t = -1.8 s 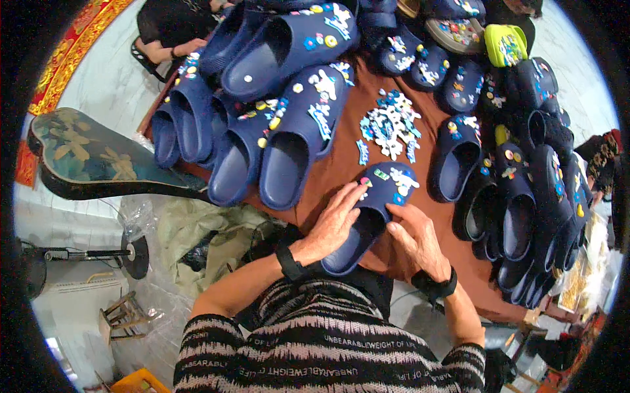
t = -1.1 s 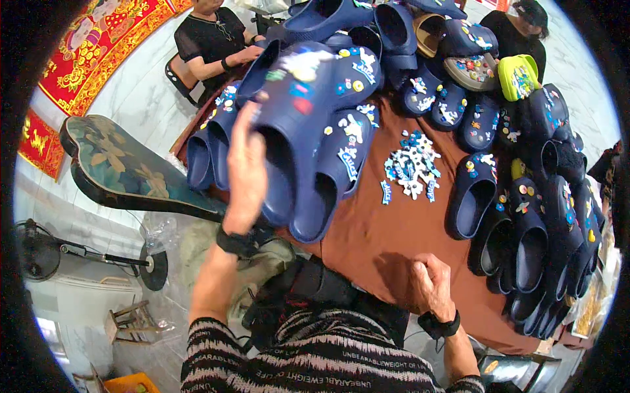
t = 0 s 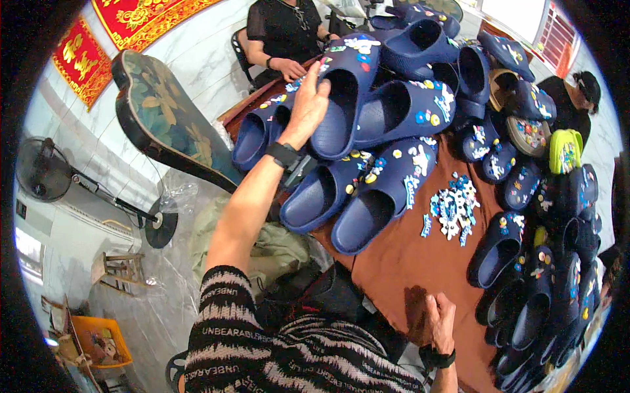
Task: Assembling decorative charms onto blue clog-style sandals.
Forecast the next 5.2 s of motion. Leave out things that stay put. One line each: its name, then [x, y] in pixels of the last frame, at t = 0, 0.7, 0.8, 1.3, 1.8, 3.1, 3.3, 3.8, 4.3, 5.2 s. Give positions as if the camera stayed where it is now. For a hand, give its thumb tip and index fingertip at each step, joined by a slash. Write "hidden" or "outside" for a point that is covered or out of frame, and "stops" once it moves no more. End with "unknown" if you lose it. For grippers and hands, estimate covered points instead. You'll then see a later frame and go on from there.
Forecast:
navy clog with charms: [343, 93] [246, 96] [246, 119] [238, 113] [240, 98] [270, 102] stops
navy clog with charms: [497, 248] [497, 248] [497, 248] [497, 248] [497, 248] [484, 261] [477, 260] [457, 279] [431, 282] [422, 266]
left hand: [327, 81]/[317, 63] [227, 95]/[225, 78] [240, 107]/[238, 90] [240, 118]/[229, 105] [232, 106]/[232, 92] [378, 193]/[395, 168] [445, 275]/[456, 248] [419, 275]/[445, 256] [397, 280]/[418, 258] [395, 263]/[425, 235]
right hand: [430, 298]/[431, 307] [427, 300]/[426, 307] [426, 302]/[427, 310] [442, 294]/[441, 299] [487, 274]/[500, 268] [458, 294]/[473, 282] [450, 295]/[460, 287] [437, 311]/[438, 304] [446, 291]/[451, 283] [455, 245]/[458, 237]

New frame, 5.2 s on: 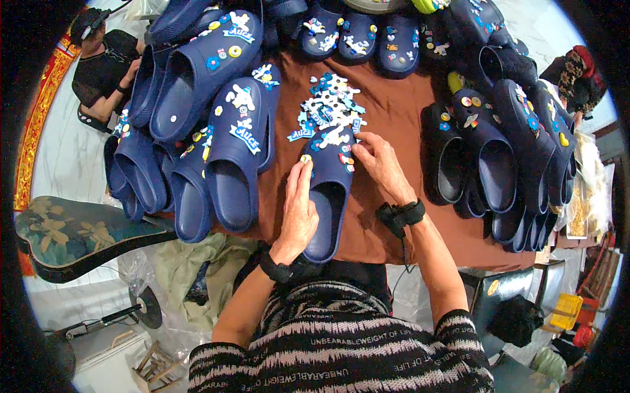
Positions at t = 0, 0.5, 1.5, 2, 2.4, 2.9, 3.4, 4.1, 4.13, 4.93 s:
left hand: [302, 205]/[309, 161] [344, 217]/[325, 176] [349, 209]/[334, 164] [352, 202]/[344, 162] [352, 208]/[335, 165] [338, 206]/[323, 164] [336, 205]/[324, 162] [333, 212]/[318, 172] [338, 210]/[323, 169] [347, 207]/[331, 165]
right hand: [355, 147]/[357, 136] [332, 145]/[339, 134] [334, 141]/[337, 131] [337, 143]/[344, 138] [346, 140]/[349, 131] [328, 145]/[337, 137] [331, 149]/[340, 144] [331, 162]/[338, 158] [336, 159]/[344, 156] [344, 156]/[345, 149]

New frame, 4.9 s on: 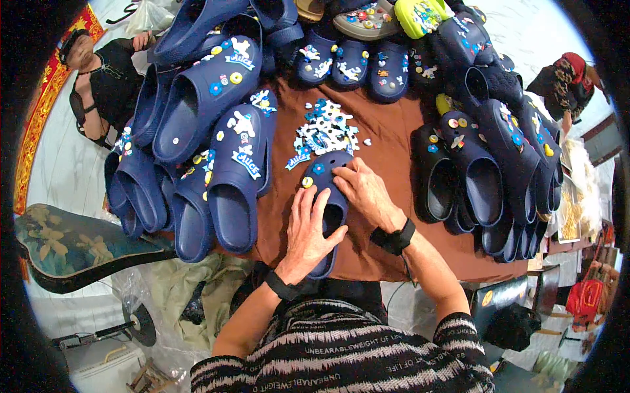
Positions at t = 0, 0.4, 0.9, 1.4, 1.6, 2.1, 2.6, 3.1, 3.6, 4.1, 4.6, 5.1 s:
right hand: [338, 181]/[339, 174] [340, 182]/[347, 177] [354, 178]/[354, 176] [349, 169]/[348, 161] [345, 140]/[343, 136] [317, 170]/[320, 164] [323, 149]/[328, 146] [299, 186]/[303, 179] [329, 155]/[333, 146] [333, 168]/[332, 158] [354, 141]/[356, 131] [359, 144]/[362, 136]

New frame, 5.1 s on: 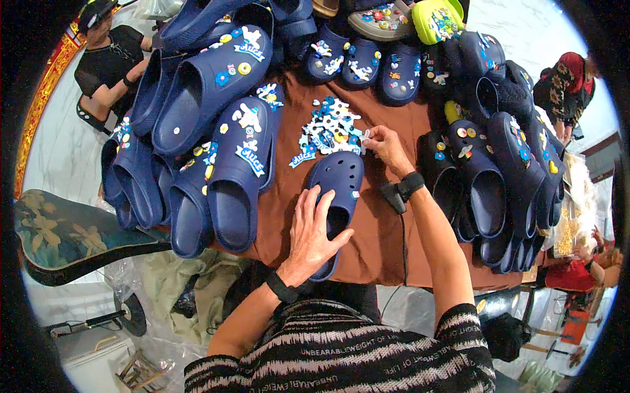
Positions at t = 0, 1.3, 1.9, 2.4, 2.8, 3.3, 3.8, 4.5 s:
right hand: [362, 144]/[366, 136] [342, 180]/[347, 179] [359, 166]/[357, 160] [358, 175]/[358, 171] [358, 176]/[360, 175] [358, 177]/[356, 167] [352, 178]/[354, 172] [365, 146]/[371, 141]

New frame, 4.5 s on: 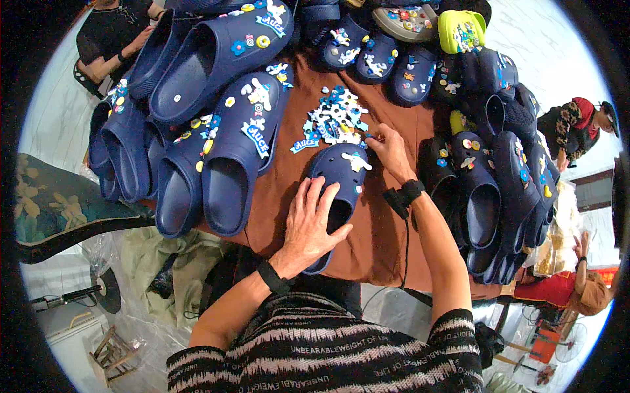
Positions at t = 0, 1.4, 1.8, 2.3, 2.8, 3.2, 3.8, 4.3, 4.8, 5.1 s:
right hand: [367, 141]/[373, 138] [357, 192]/[354, 185] [359, 177]/[359, 181] [376, 143]/[380, 146] [367, 137]/[369, 134] [331, 156]/[334, 153] [329, 161]/[328, 154] [327, 158]/[326, 155] [321, 169]/[322, 165] [319, 177]/[319, 166]

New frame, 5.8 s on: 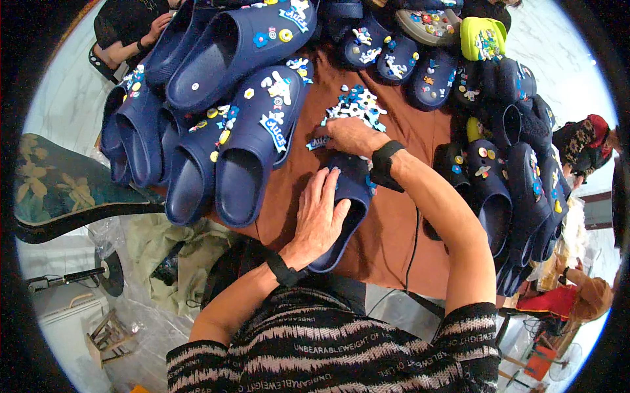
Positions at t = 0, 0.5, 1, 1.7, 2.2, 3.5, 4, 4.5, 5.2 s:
blue Alice banner charm: [318, 142] [330, 149] [345, 158] [349, 158] [349, 158] hidden hidden hidden hidden
right hand: [332, 141]/[319, 135] [350, 137]/[351, 130] [350, 154]/[350, 149] [366, 137]/[373, 139] [380, 168]/[383, 170] [377, 158]/[375, 155] [368, 164]/[370, 154] [384, 136]/[380, 132] [380, 152]/[384, 149]

